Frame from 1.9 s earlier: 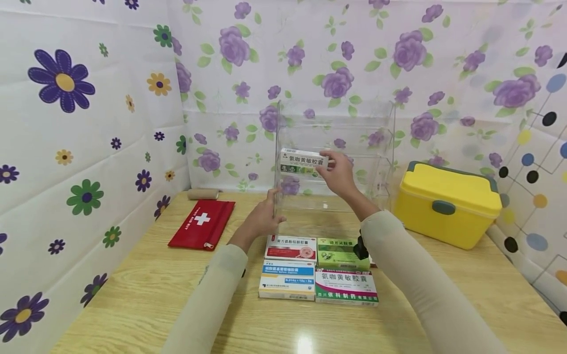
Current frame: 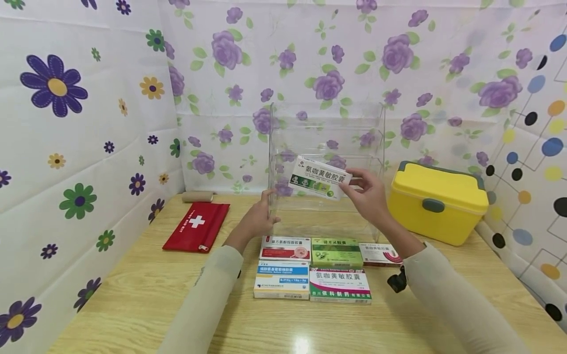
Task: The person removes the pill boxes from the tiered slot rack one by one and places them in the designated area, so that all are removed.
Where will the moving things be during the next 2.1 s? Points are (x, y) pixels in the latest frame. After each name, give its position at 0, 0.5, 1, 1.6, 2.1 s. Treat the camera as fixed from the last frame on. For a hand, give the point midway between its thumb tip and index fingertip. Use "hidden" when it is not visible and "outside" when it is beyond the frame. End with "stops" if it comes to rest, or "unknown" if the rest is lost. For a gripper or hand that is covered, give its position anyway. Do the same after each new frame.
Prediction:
white and green pill box: (319, 179) (326, 199) (340, 224) (374, 250) (403, 267)
right hand: (338, 178) (347, 194) (360, 215) (392, 237) (417, 251)

